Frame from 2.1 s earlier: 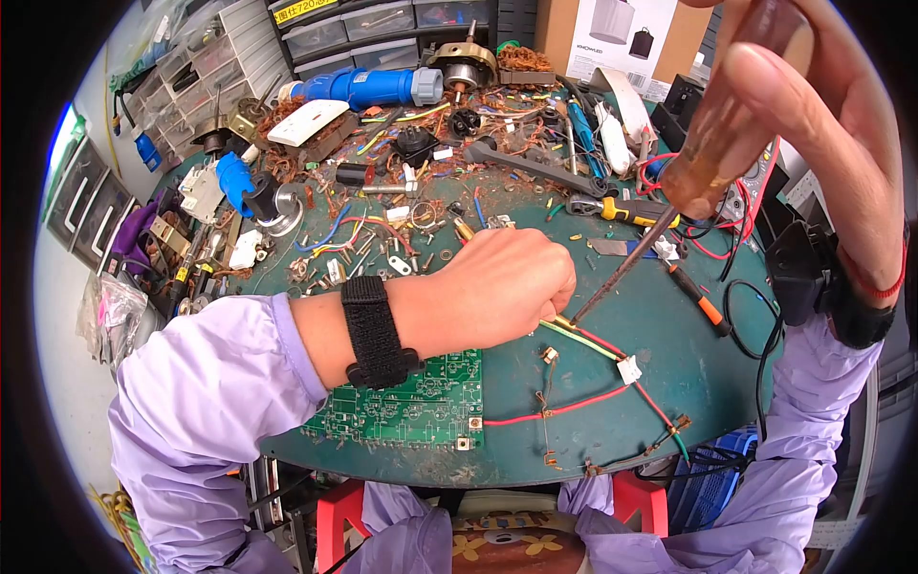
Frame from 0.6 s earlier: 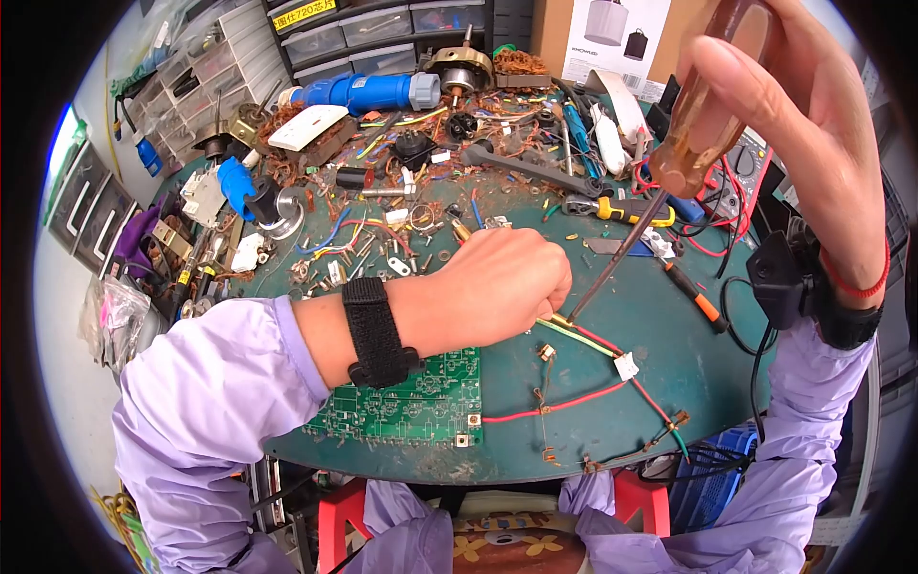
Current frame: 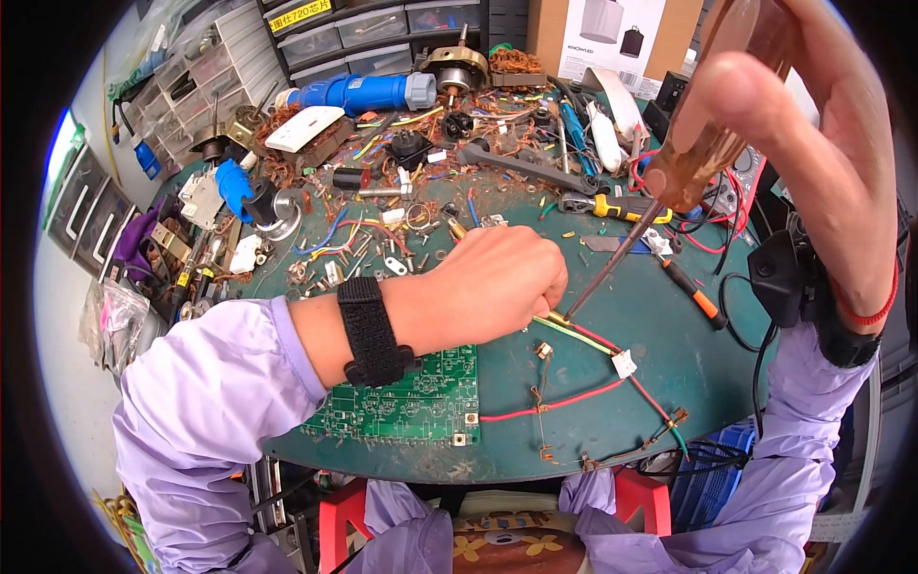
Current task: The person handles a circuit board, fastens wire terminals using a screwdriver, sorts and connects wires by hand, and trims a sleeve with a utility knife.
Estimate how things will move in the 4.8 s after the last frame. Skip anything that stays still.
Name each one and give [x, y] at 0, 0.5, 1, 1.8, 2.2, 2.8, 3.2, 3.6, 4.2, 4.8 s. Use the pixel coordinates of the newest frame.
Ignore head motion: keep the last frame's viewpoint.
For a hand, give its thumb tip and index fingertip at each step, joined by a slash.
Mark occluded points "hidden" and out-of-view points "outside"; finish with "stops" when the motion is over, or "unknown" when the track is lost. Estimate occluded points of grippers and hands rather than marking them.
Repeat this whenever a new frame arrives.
long screwdriver with amber handle: hidden hidden [751, 192] [662, 233] [639, 272] [595, 294] [589, 299] [631, 316] [664, 303] [714, 292]
left hand: [532, 310]/[534, 305] [529, 311]/[537, 304] [534, 315]/[546, 308] [537, 312]/[557, 303] [539, 308]/[557, 299] [546, 306]/[562, 296] [542, 310]/[559, 297] [583, 309]/[583, 300] [616, 257]/[602, 267] [620, 279]/[626, 281]

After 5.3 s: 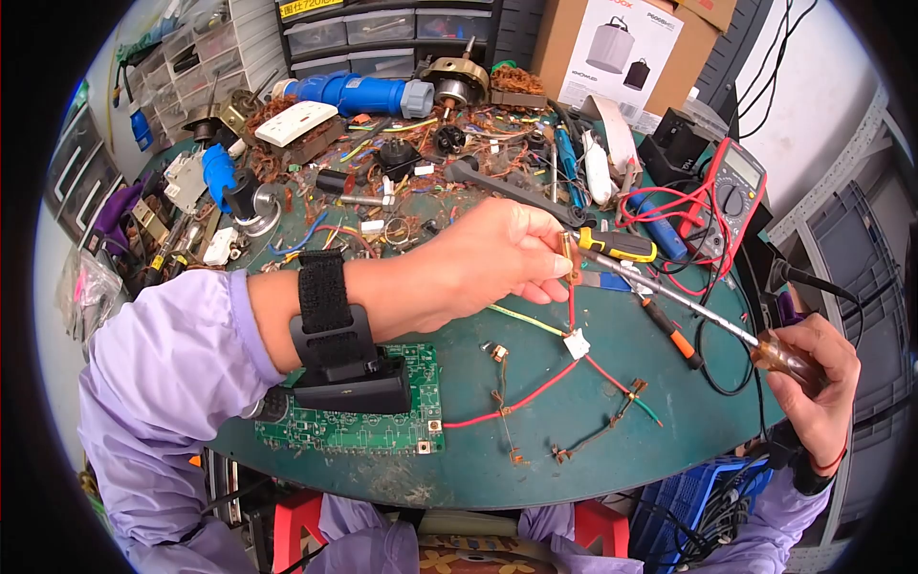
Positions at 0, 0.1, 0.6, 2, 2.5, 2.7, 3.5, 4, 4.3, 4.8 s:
long screwdriver with amber handle: [755, 343] [758, 354] [756, 377] [758, 381] [757, 379] [759, 379] [757, 382] [755, 372] [749, 367] [737, 366]
left hand: [573, 267]/[577, 267] [581, 268]/[584, 270] [594, 278]/[595, 283] [597, 279]/[596, 287] [596, 280]/[595, 288] [590, 279]/[589, 287] [597, 286]/[598, 288] [589, 281]/[593, 285] [544, 283]/[544, 275] [490, 255]/[495, 249]
right hand: [768, 383]/[778, 338] [771, 394]/[781, 350] [769, 412]/[779, 371] [768, 420]/[781, 375] [764, 422]/[784, 376] [757, 422]/[791, 374] [777, 408]/[782, 379] [781, 394]/[782, 372] [779, 390]/[779, 368] [764, 387]/[768, 367]

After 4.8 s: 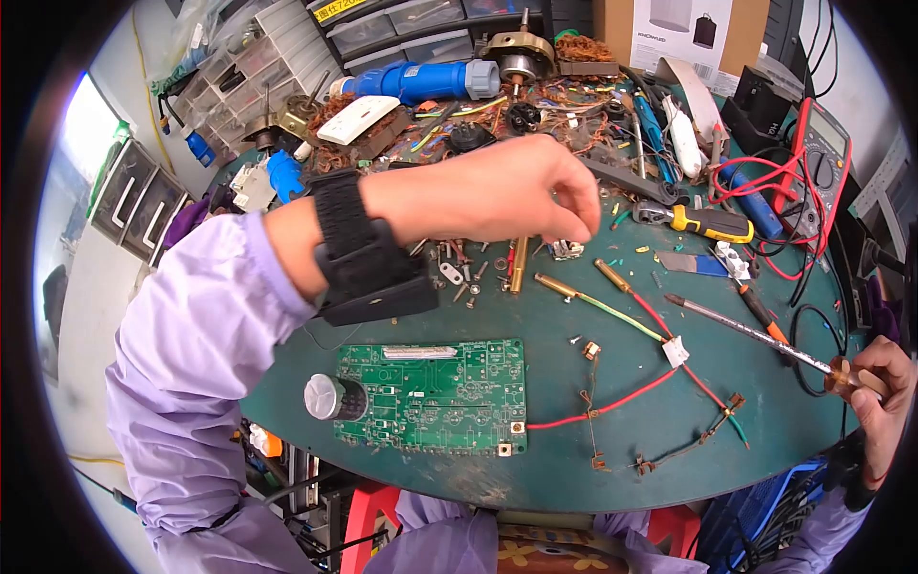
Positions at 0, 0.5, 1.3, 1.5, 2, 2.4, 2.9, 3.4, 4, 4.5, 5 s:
long screwdriver with amber handle: [829, 370] [788, 329] [728, 288] [743, 282] [734, 309] [712, 323] [723, 322] [744, 322] [774, 336] [765, 338] [782, 347]
long brass pin: [519, 264] [519, 264] [527, 246] [524, 237] [528, 223] [528, 223] [528, 223] [528, 223] [528, 223] hidden hidden
left hand: [576, 243]/[581, 235] [458, 237]/[474, 240] [501, 253]/[530, 237] [498, 243]/[528, 222] [479, 283]/[487, 276] [496, 277]/[505, 265] [497, 277]/[504, 262] [497, 274]/[506, 266] [513, 270]/[524, 260] [554, 282]/[573, 272] [558, 294]/[582, 276]
right hand: [851, 399]/[857, 372] [822, 371]/[836, 322] [757, 333]/[778, 285] [773, 325]/[794, 276] [768, 354]/[786, 298] [743, 378]/[764, 312] [755, 370]/[771, 308] [774, 374]/[793, 310] [806, 384]/[824, 332] [792, 384]/[812, 334] [808, 393]/[826, 343]

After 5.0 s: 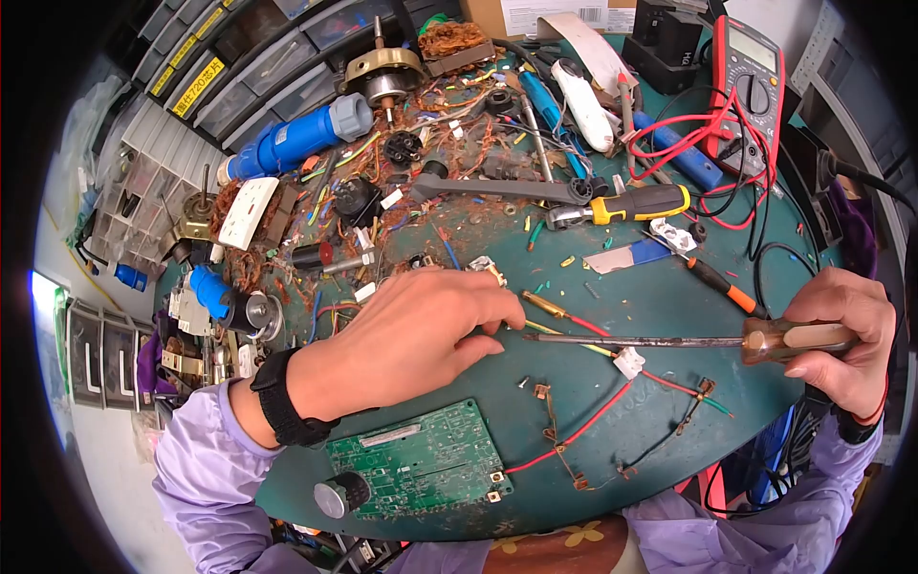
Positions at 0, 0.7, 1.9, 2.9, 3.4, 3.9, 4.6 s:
long screwdriver with amber handle: [742, 342] [746, 341] [747, 349] [822, 406] [763, 511] outside [796, 554]
small screw: hidden [513, 338] [493, 357] [447, 452] hidden hidden hidden
left hand: [490, 348]/[507, 323] [499, 354]/[501, 332] [478, 362]/[480, 352] [439, 458]/[436, 439] [431, 505]/[428, 469] [402, 493]/[408, 461] [427, 495]/[427, 475]
right hand: [776, 390]/[794, 324] [781, 392]/[800, 320] [793, 422]/[812, 324] unknown

